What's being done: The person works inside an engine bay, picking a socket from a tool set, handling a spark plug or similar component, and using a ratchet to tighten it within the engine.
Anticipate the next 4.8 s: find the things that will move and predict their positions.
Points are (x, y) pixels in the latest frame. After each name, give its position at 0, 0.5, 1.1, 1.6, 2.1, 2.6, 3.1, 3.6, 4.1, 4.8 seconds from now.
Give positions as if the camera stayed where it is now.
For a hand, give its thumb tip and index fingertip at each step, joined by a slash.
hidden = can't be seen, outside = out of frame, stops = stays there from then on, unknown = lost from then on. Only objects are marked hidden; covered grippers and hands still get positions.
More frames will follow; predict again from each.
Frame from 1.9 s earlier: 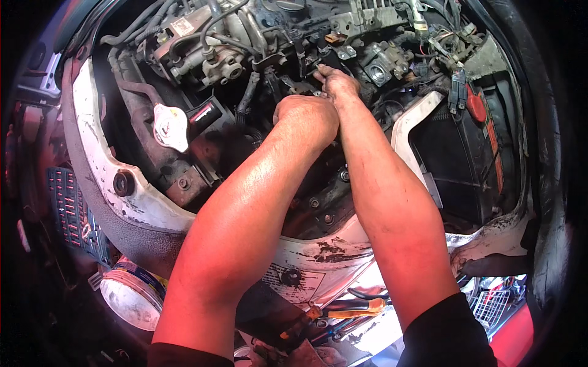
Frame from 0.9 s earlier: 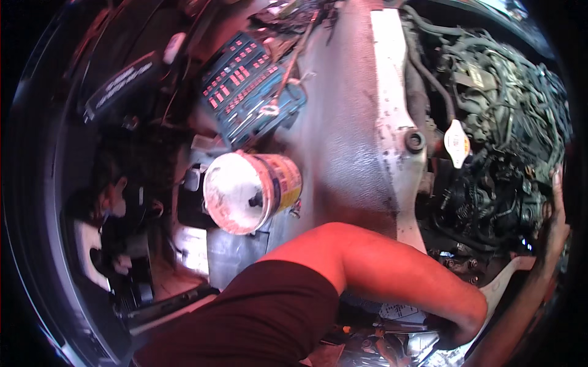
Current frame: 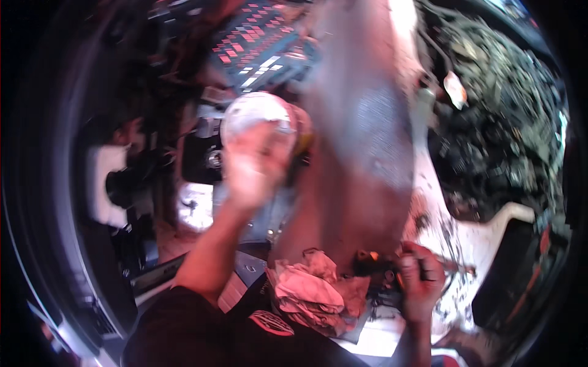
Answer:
left hand: (286, 142)/(286, 126) (271, 112)/(267, 92) (483, 186)/(483, 180) (461, 189)/(459, 190) (465, 190)/(464, 191) (464, 192)/(463, 192) (464, 192)/(463, 192) (462, 192)/(461, 192) (459, 192)/(459, 192) (457, 191)/(456, 192)
right hand: (402, 257)/(406, 246) (392, 296)/(394, 290) (505, 218)/(519, 208) (514, 127)/(518, 128) (512, 130)/(520, 126) (509, 132)/(517, 126) (510, 133)/(516, 128) (500, 139)/(505, 133) (503, 164)/(512, 160) (506, 154)/(510, 151)

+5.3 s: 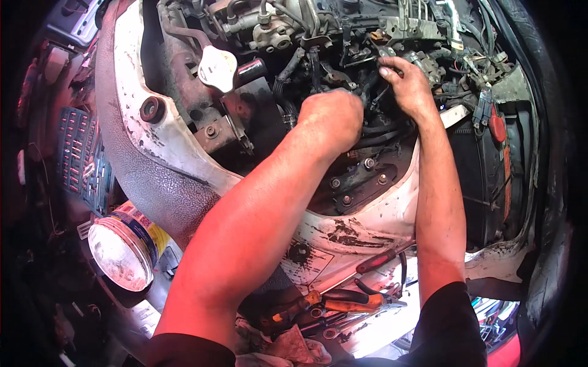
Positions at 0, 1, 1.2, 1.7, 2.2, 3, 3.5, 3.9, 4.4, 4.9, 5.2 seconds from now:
left hand: (345, 127)/(344, 121) (362, 57)/(348, 52) (351, 59)/(345, 55) (348, 60)/(342, 56) (347, 61)/(341, 54) (365, 51)/(350, 46) (363, 53)/(348, 48) (360, 48)/(348, 47) (363, 48)/(352, 47) (357, 50)/(340, 47) (356, 51)/(341, 45)
right hand: (381, 70)/(381, 62) (369, 104)/(368, 82) (366, 101)/(367, 80) (368, 98)/(371, 75) (368, 101)/(368, 79) (371, 118)/(369, 97) (374, 124)/(371, 103) (374, 126)/(369, 104) (375, 122)/(370, 98) (373, 103)/(368, 86) (378, 83)/(375, 69)

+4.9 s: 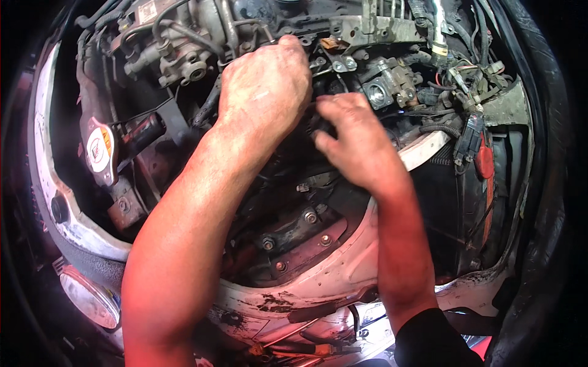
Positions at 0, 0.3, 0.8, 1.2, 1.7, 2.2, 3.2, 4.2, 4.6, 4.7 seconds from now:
left hand: (301, 66)/(280, 62) (300, 66)/(282, 59) (276, 98)/(258, 73) (193, 206)/(185, 184) (184, 208)/(183, 183) (200, 197)/(193, 189) (207, 193)/(197, 191) (264, 94)/(260, 88) (253, 120)/(248, 112) (257, 126)/(256, 114)
right hand: (324, 132)/(319, 109) (331, 105)/(328, 86) (338, 88)/(339, 71) (356, 69)/(354, 58) (385, 68)/(385, 50) (394, 63)/(396, 46) (357, 59)/(363, 48) (344, 79)/(358, 61) (338, 78)/(351, 61) (341, 84)/(353, 68)

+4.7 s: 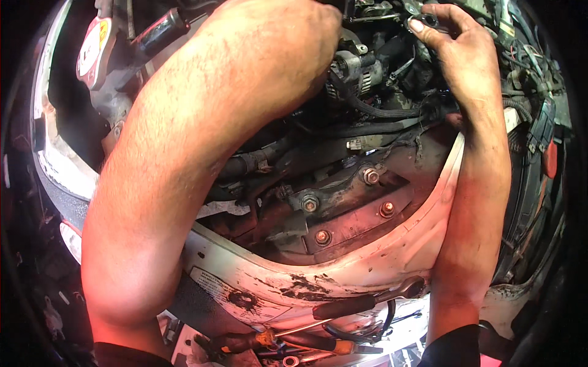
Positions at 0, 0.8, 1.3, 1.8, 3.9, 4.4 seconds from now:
left hand: (315, 44)/(313, 35) (342, 22)/(325, 15) (367, 10)/(348, 14) outside unknown
right hand: (415, 26)/(426, 15) (408, 26)/(416, 6) (415, 31)/(422, 7) (432, 25)/(444, 1) unknown

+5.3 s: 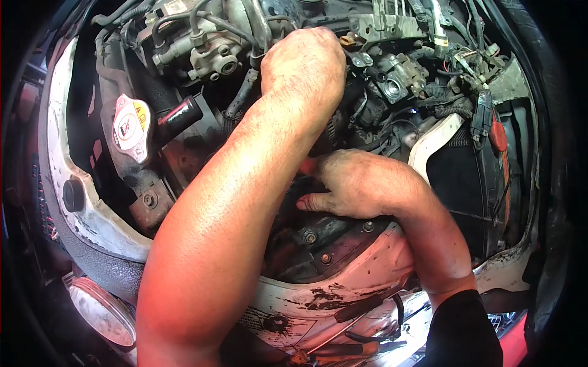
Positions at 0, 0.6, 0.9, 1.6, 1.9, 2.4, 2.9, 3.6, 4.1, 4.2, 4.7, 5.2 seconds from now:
silver combination wrench: hidden hidden hidden hidden hidden hidden hidden outside (345, 364) (355, 362) (425, 353) (428, 120)
left hand: (320, 65)/(318, 63) (317, 63)/(314, 51) (320, 66)/(313, 57) (333, 73)/(322, 58) (335, 69)/(325, 65) (341, 86)/(325, 69) (345, 84)/(328, 69) (350, 68)/(325, 69) (345, 69)/(326, 70) (348, 70)/(324, 65) (350, 109)/(322, 107) (417, 150)/(404, 159)
right hand: (304, 202)/(312, 173) (339, 163)/(345, 142) (410, 86)/(433, 63) (393, 87)/(411, 58) (421, 83)/(411, 89) (425, 93)/(412, 88) (423, 84)/(410, 87) outside outside outside (478, 364)/(478, 343) (481, 107)/(457, 103)

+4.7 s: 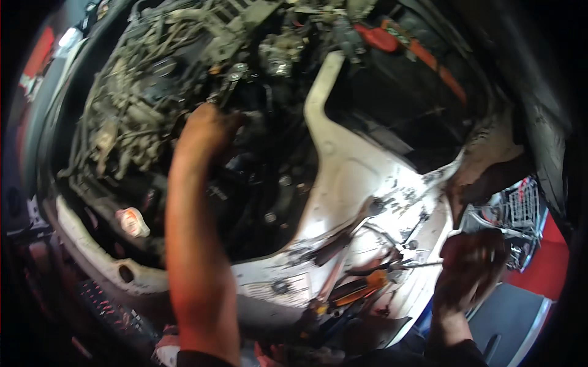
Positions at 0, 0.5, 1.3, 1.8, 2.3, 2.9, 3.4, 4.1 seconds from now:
silver combination wrench: (423, 265) (304, 81) (291, 90) (301, 69) (300, 87) hidden hidden hidden
left hand: (247, 116)/(232, 126) (303, 113)/(303, 124) (281, 120)/(282, 115) (293, 89)/(294, 92) (276, 120)/(273, 113) (278, 105)/(276, 102) (274, 107)/(273, 102) (272, 105)/(270, 105)
right hand: (485, 261)/(478, 237) (335, 37)/(321, 47) (303, 8)/(299, 44) (308, 9)/(320, 37) (310, 54)/(311, 55) (309, 56)/(312, 53) (306, 57)/(312, 51) (306, 59)/(308, 58)

